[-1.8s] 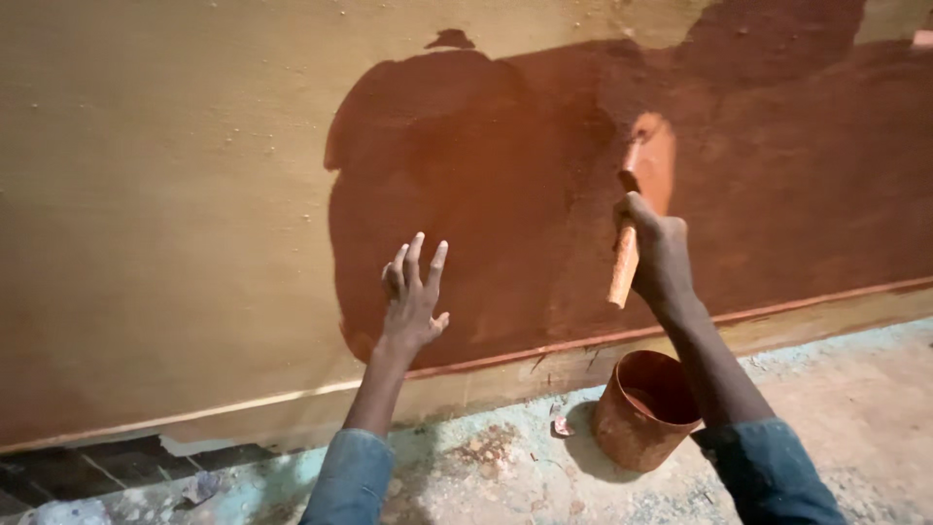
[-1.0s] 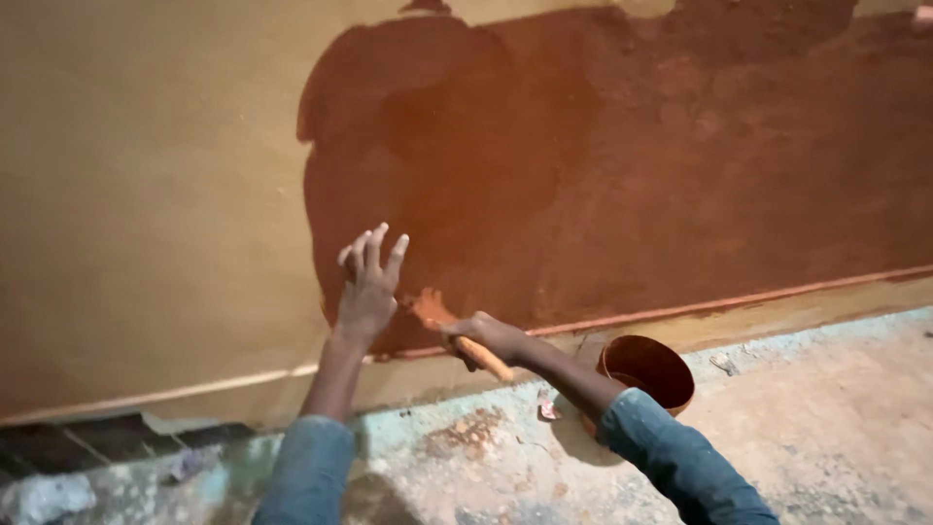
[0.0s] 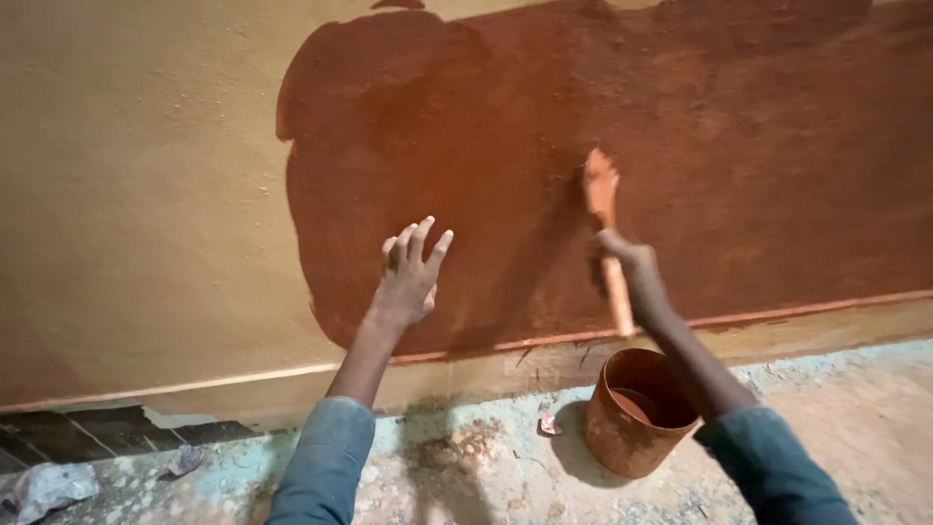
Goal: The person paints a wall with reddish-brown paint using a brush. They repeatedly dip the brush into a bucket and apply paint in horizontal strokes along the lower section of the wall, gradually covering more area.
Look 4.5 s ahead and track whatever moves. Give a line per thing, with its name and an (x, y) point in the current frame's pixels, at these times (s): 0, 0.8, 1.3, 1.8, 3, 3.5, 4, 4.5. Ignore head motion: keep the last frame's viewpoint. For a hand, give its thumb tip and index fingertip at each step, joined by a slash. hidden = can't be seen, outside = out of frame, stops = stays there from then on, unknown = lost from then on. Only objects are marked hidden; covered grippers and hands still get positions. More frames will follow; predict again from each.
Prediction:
wide paintbrush with wooden handle: (608, 233) (519, 306) (625, 220) (513, 281) (466, 210) (413, 189) (363, 325) (401, 204)
left hand: (426, 279)/(447, 235) (403, 282)/(448, 231) (443, 272)/(463, 222) (393, 273)/(442, 216) (272, 282)/(277, 213) (271, 260)/(283, 195) (251, 305)/(237, 221) (291, 295)/(293, 215)
right hand: (604, 239)/(595, 262) (510, 301)/(515, 328) (614, 239)/(607, 235) (505, 307)/(501, 306) (442, 219)/(443, 215) (414, 201)/(402, 215) (359, 332)/(333, 326) (397, 222)/(385, 217)

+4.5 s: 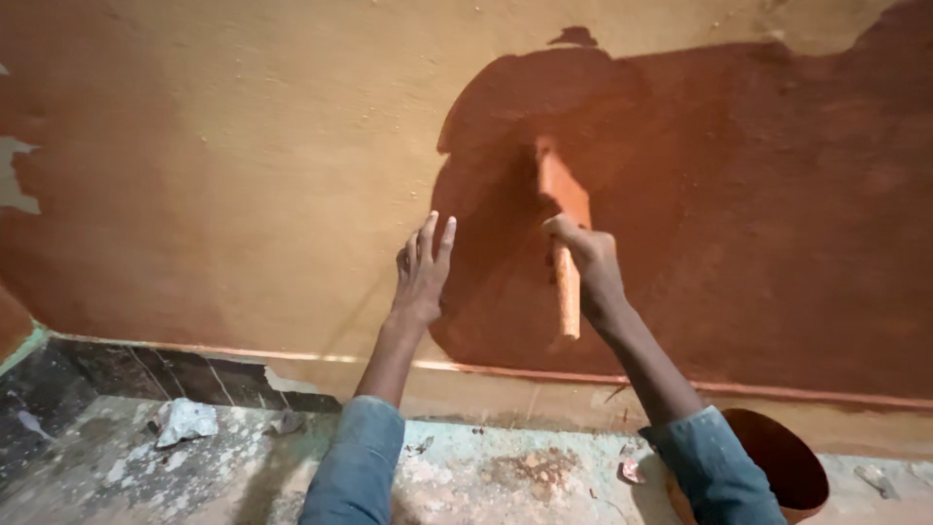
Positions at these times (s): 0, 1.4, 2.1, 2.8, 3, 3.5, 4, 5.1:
wide paintbrush with wooden handle: (563, 229) (494, 287) (505, 306) (714, 327) (781, 342) (592, 333) (482, 377) (698, 341)
left hand: (432, 298)/(450, 225) (405, 307)/(414, 240) (440, 281)/(437, 239) (499, 319)/(525, 275) (508, 317)/(534, 273) (497, 305)/(520, 262) (487, 285)/(489, 261) (511, 304)/(515, 284)
right hand: (556, 246)/(544, 239) (487, 290)/(473, 284) (491, 319)/(494, 316) (696, 335)/(701, 330) (748, 333)/(760, 339) (574, 344)/(569, 352) (479, 363)/(478, 389) (685, 343)/(677, 345)

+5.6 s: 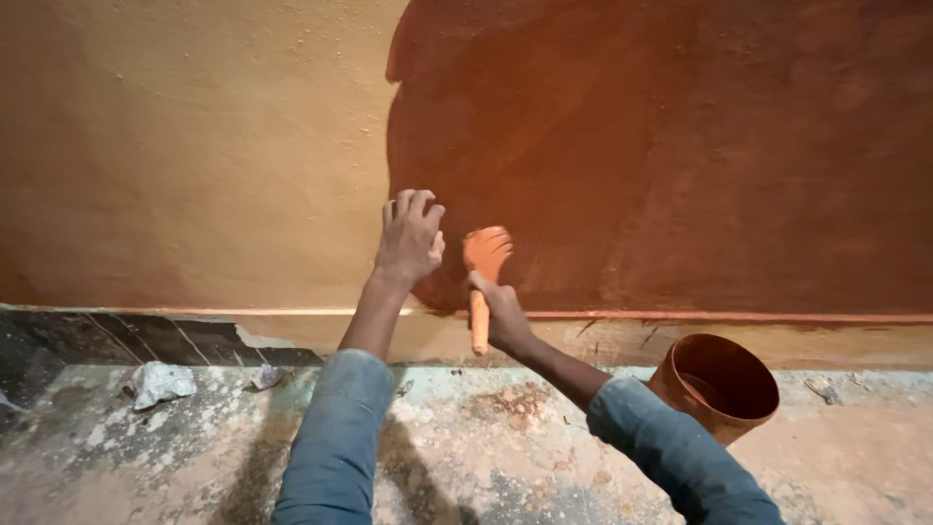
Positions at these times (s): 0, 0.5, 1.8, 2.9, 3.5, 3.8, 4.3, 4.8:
wide paintbrush with wooden handle: (483, 280) (462, 292) (480, 284) (613, 362) (810, 401) (764, 389) (713, 384) (770, 377)
left hand: (438, 238)/(439, 210) (435, 224)/(415, 191) (412, 231)/(386, 181) (475, 247)/(477, 203) (655, 380)/(655, 334) (676, 409)/(681, 351) (684, 402)/(673, 370) (681, 401)/(678, 373)
right hand: (462, 305)/(466, 293) (456, 279)/(446, 292) (486, 306)/(478, 307) (633, 336)/(629, 355) (820, 398)/(818, 416) (774, 407)/(754, 401) (735, 396)/(718, 376) (773, 390)/(758, 389)

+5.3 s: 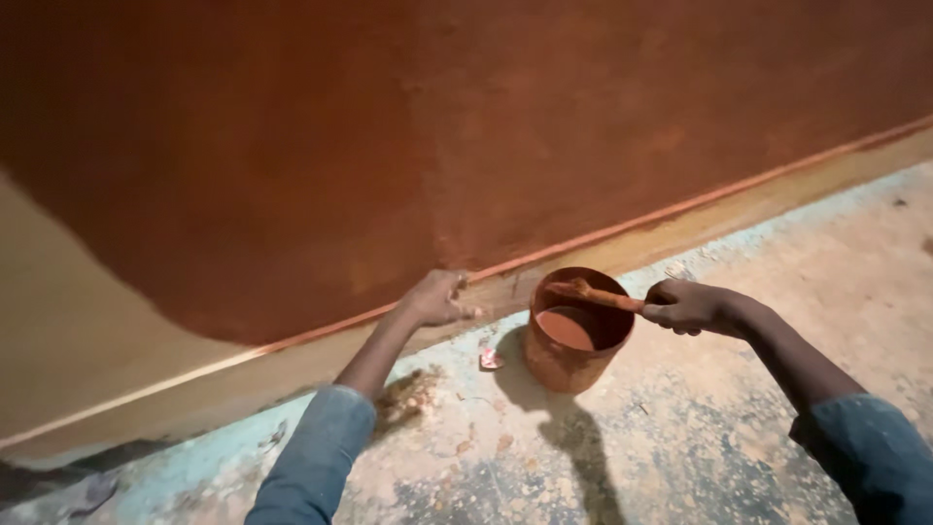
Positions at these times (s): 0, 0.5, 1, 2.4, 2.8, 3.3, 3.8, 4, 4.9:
wide paintbrush with wooden handle: (612, 299) (482, 283) (394, 290) (419, 318) (520, 272) (372, 355) (431, 328) (477, 322) (423, 347)
left hand: (480, 316)/(470, 281) (344, 264)/(323, 232) (310, 336)/(322, 275) (260, 305)/(285, 246) (264, 322)/(286, 248) (248, 323)/(271, 248) (284, 338)/(290, 260) (294, 337)/(307, 261) (299, 335)/(312, 258)
right hand: (641, 313)/(662, 323) (492, 299)/(498, 308) (408, 310)/(419, 324) (414, 336)/(422, 342) (493, 297)/(495, 302) (372, 376)/(382, 379) (429, 346)/(436, 353) (470, 337)/(479, 351) (426, 366)/(441, 374)

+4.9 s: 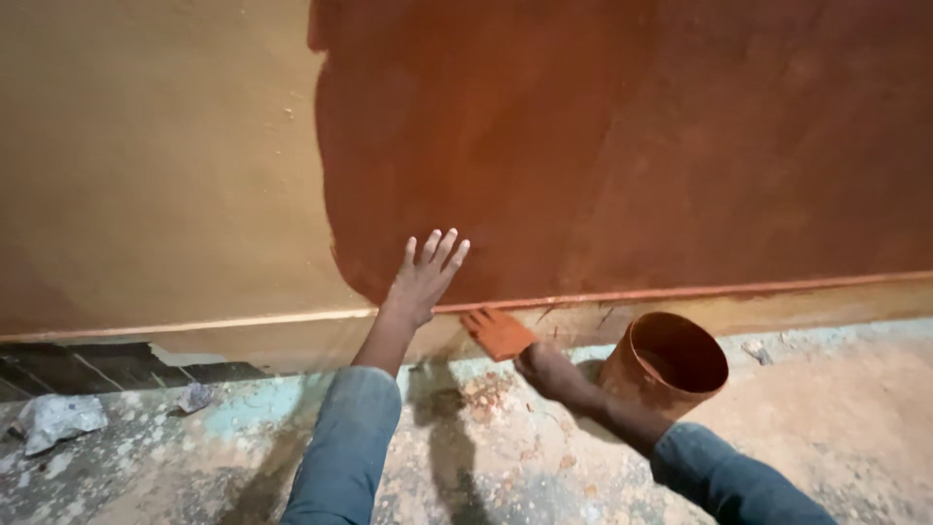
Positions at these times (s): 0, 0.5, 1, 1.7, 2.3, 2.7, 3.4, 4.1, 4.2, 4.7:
wide paintbrush with wooden handle: (518, 347) (624, 329) (527, 327) (638, 309) (501, 332) (525, 298) (609, 298) (494, 380) (502, 397) (531, 383)
left hand: (427, 309)/(463, 244) (440, 304)/(473, 243) (432, 303)/(467, 247) (445, 303)/(473, 244) (431, 296)/(456, 236) (375, 281)/(394, 220) (368, 294)/(377, 235) (423, 321)/(418, 275) (416, 333)/(419, 313) (407, 386)/(420, 369)
right hand: (520, 364)/(529, 375) (615, 335)/(631, 346) (524, 333)/(531, 337) (634, 314)/(647, 311) (506, 342)/(514, 344) (521, 306)/(541, 321) (592, 315)/(599, 336) (488, 391)/(487, 395) (494, 408)/(491, 410) (518, 387)/(518, 400)

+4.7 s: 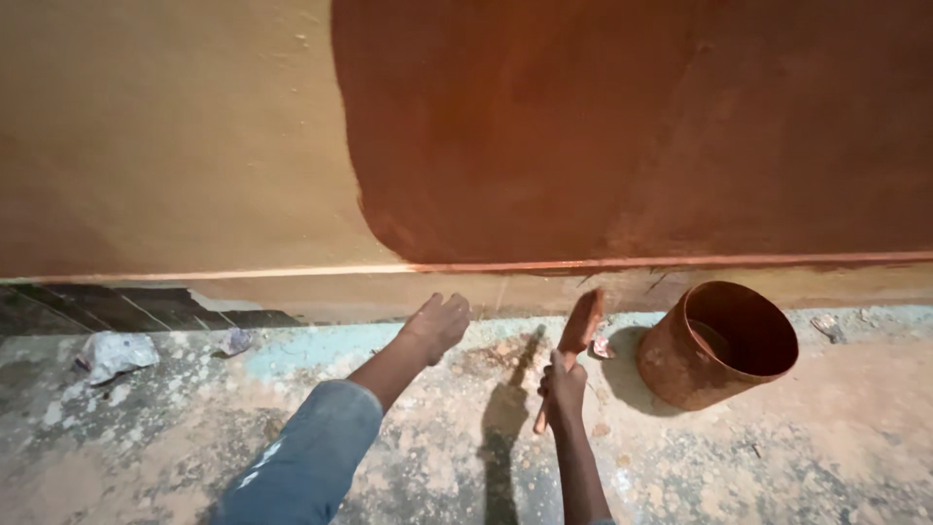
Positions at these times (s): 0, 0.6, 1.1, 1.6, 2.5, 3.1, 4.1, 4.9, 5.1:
wide paintbrush with wooden handle: (570, 351) (516, 333) (470, 350) (579, 344) (522, 338) (506, 344) (769, 309) (798, 332) (837, 338)
left hand: (436, 344)/(451, 327) (429, 335)/(452, 306) (397, 334)/(398, 326) (417, 334)/(422, 323) (435, 342)/(456, 281) (427, 349)/(431, 328) (632, 364)/(646, 348) (710, 355)/(701, 299) (677, 346)/(670, 294)
right hand: (556, 354)/(554, 367) (502, 340)/(503, 350) (463, 364)/(464, 369) (568, 340)/(564, 347) (509, 337)/(506, 343) (493, 343)/(498, 353) (784, 341)/(784, 325) (795, 348)/(755, 335) (860, 351)/(808, 341)

